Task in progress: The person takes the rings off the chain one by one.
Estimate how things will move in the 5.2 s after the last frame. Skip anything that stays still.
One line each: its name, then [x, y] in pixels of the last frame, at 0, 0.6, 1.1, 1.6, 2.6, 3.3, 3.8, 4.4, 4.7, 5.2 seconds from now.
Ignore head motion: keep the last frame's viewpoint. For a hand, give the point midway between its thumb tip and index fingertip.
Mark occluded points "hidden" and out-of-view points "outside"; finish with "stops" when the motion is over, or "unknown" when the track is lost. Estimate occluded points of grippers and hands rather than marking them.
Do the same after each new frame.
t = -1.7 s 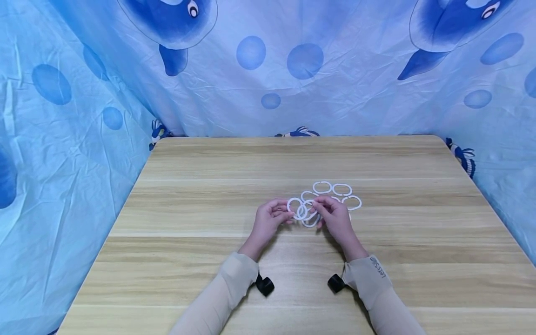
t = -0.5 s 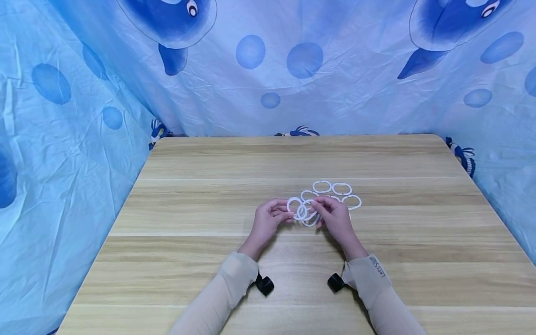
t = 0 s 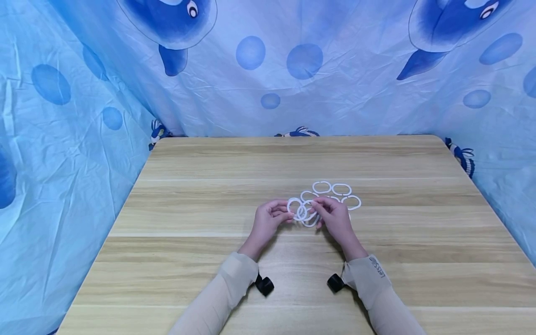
white plastic C-ring: [310, 211] [311, 211] [311, 210] [318, 209] [325, 218] stops
right hand: [307, 205] [308, 205] [309, 203] [319, 200] [322, 212] [325, 212] [326, 212] [327, 212] [325, 207] [320, 206]

